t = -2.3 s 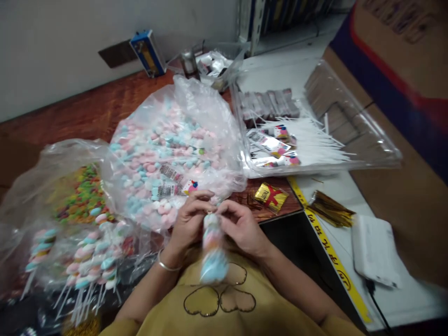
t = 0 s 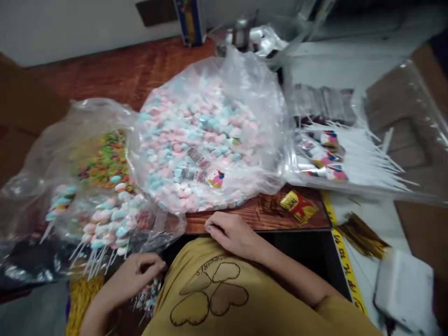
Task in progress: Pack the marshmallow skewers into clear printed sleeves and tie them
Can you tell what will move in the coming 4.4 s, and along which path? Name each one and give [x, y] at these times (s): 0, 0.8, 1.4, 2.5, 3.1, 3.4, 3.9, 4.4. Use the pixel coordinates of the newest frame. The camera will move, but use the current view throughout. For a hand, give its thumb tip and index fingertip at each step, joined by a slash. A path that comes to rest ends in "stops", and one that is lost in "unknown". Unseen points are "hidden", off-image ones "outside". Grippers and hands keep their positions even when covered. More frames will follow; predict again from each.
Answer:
clear printed sleeve: [204, 165] [204, 165] [204, 165] [189, 195] [197, 193] [203, 189] [200, 193] [201, 192]
left hand: [164, 264]/[160, 278] [224, 270]/[233, 245] [104, 220]/[110, 219] [185, 185]/[189, 187] [195, 185]/[194, 193] [204, 185]/[207, 193] [189, 181]/[193, 191] [198, 186]/[198, 190]
right hand: [211, 228]/[207, 234] [255, 212]/[255, 217] [225, 203]/[225, 198] [200, 191]/[196, 189] [208, 191]/[211, 198] [213, 192]/[221, 207] [212, 200]/[213, 193] [210, 199]/[200, 190]

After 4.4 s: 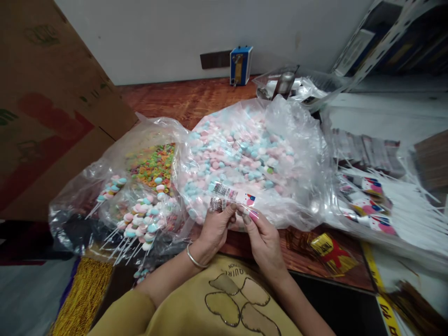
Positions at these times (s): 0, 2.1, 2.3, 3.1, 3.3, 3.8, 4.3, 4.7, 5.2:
clear printed sleeve: [234, 209] hidden hidden hidden [156, 261] [144, 210] [212, 196] [225, 199] [238, 201]
pastel marshmallow skewer: hidden [114, 192] [116, 193] [127, 191] [135, 192] [187, 181] [255, 215] [267, 227] [268, 228]
right hand: [244, 218]/[236, 207] [96, 221]/[98, 216] [100, 220]/[101, 215] [134, 198]/[137, 199] [149, 197]/[145, 197] [208, 193]/[209, 200] [290, 238]/[285, 237] [309, 253]/[302, 255] [296, 258]/[289, 252]

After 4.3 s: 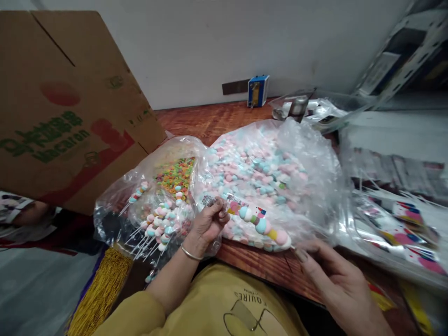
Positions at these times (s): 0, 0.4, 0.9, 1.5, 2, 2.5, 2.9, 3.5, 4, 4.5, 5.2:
clear printed sleeve: [224, 204] [237, 209] [249, 212] [253, 212] [257, 211] [258, 209] [265, 215] [269, 215] [266, 215] [263, 217] [277, 210]
pastel marshmallow skewer: [263, 226] [275, 239] [276, 240] [267, 237] [268, 231] [267, 229] [272, 227] [273, 226] [270, 223] [266, 223] [279, 215]
left hand: [223, 201]/[219, 203] [242, 207]/[235, 207] [256, 209]/[252, 208] [264, 203]/[260, 202] [264, 202]/[264, 207] [266, 203]/[266, 212] [270, 207]/[272, 210] [275, 211]/[277, 218] [275, 210]/[274, 207] [276, 198]/[266, 207] [299, 242]/[299, 243]
right hand: [298, 253]/[294, 253] [318, 271]/[311, 273] [305, 275]/[297, 268] [283, 268]/[276, 266] [284, 257]/[280, 268] [275, 260]/[272, 259] [283, 252]/[277, 251] [282, 249]/[274, 257] [286, 252]/[279, 256] [276, 263]/[274, 248] [291, 253]/[281, 261]

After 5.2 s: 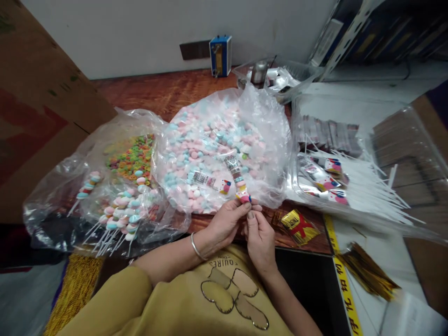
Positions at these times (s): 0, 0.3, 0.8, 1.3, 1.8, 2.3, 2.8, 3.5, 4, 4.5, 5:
clear printed sleeve: [238, 179] [243, 184] [229, 195] [246, 177] [243, 184] [244, 186] [243, 187] [243, 189] [245, 187] [243, 187] [236, 186]
pastel marshmallow skewer: [239, 184] [244, 186] [231, 198] [247, 181] [245, 187] [245, 188] [244, 189] [244, 190] [245, 189] [244, 189] [237, 187]
left hand: [253, 203]/[256, 204] [254, 205]/[255, 206] [234, 175]/[233, 177] [253, 201]/[246, 195] [245, 200]/[247, 195] [242, 201]/[245, 200] [238, 199]/[242, 199] [239, 202]/[244, 201] [243, 201]/[247, 200] [245, 192]/[244, 189] [258, 203]/[261, 205]
right hand: [249, 214]/[243, 223] [251, 217]/[244, 223] [245, 223]/[241, 218] [256, 212]/[250, 216] [254, 217]/[249, 217] [254, 217]/[249, 216] [254, 218]/[249, 217] [255, 218]/[251, 217] [254, 218]/[249, 215] [254, 219]/[251, 211] [250, 209]/[244, 214]

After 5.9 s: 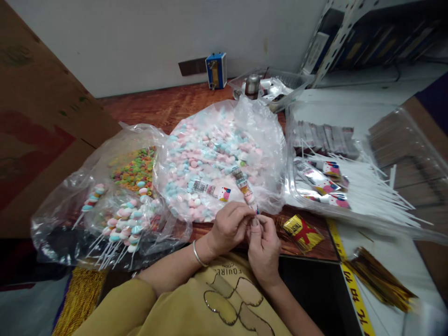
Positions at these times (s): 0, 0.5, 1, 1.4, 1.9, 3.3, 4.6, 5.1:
clear printed sleeve: [244, 189] [243, 192] [238, 192] [241, 191] [239, 212] [238, 190] [257, 191] [260, 191]
pastel marshmallow skewer: [244, 189] [243, 192] [238, 192] [241, 191] [239, 212] [238, 190] [257, 191] [260, 191]
gold twist tie: hidden hidden hidden hidden hidden [279, 222] [249, 204] [247, 204]
left hand: [247, 215]/[255, 215] [248, 201]/[248, 205] [250, 207]/[249, 208] [253, 209]/[246, 218] [253, 229]/[252, 228] [227, 198]/[229, 205] [253, 208]/[245, 211] [245, 206]/[247, 206]
right hand: [254, 222]/[250, 221] [253, 222]/[251, 220] [249, 219]/[247, 225] [254, 217]/[255, 213] [246, 225]/[246, 235] [284, 223]/[280, 226] [252, 208]/[252, 214] [248, 204]/[247, 205]

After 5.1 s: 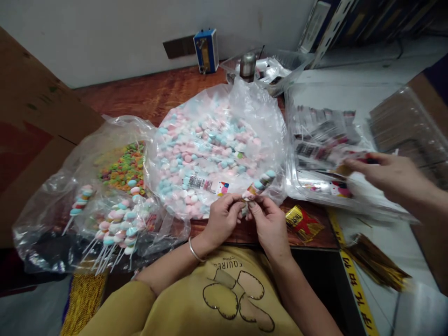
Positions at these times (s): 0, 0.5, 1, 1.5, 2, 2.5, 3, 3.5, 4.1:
clear printed sleeve: [260, 185] [246, 177] [251, 181] [253, 179] [243, 176] [238, 209] [244, 230] [239, 205] [106, 278]
pastel marshmallow skewer: [260, 185] [246, 177] [251, 181] [253, 179] [243, 176] [238, 209] [244, 230] [239, 205] [106, 278]
gold twist tie: [246, 200] [239, 195] [242, 197] [242, 195] [239, 196] [259, 200] hidden hidden hidden
left hand: [245, 202]/[247, 201] [238, 194]/[238, 200] [235, 197]/[239, 198] [241, 197]/[243, 196] [241, 194]/[236, 195] [220, 200]/[226, 200] [213, 199]/[257, 217] [241, 244]/[265, 210] [77, 281]/[113, 254]
right hand: [248, 199]/[247, 200] [239, 200]/[240, 201] [238, 202]/[238, 203] [243, 198]/[243, 203] [242, 200]/[240, 202] [259, 207]/[253, 208] [253, 215]/[252, 223] [246, 204]/[249, 210] [206, 221]/[203, 219]

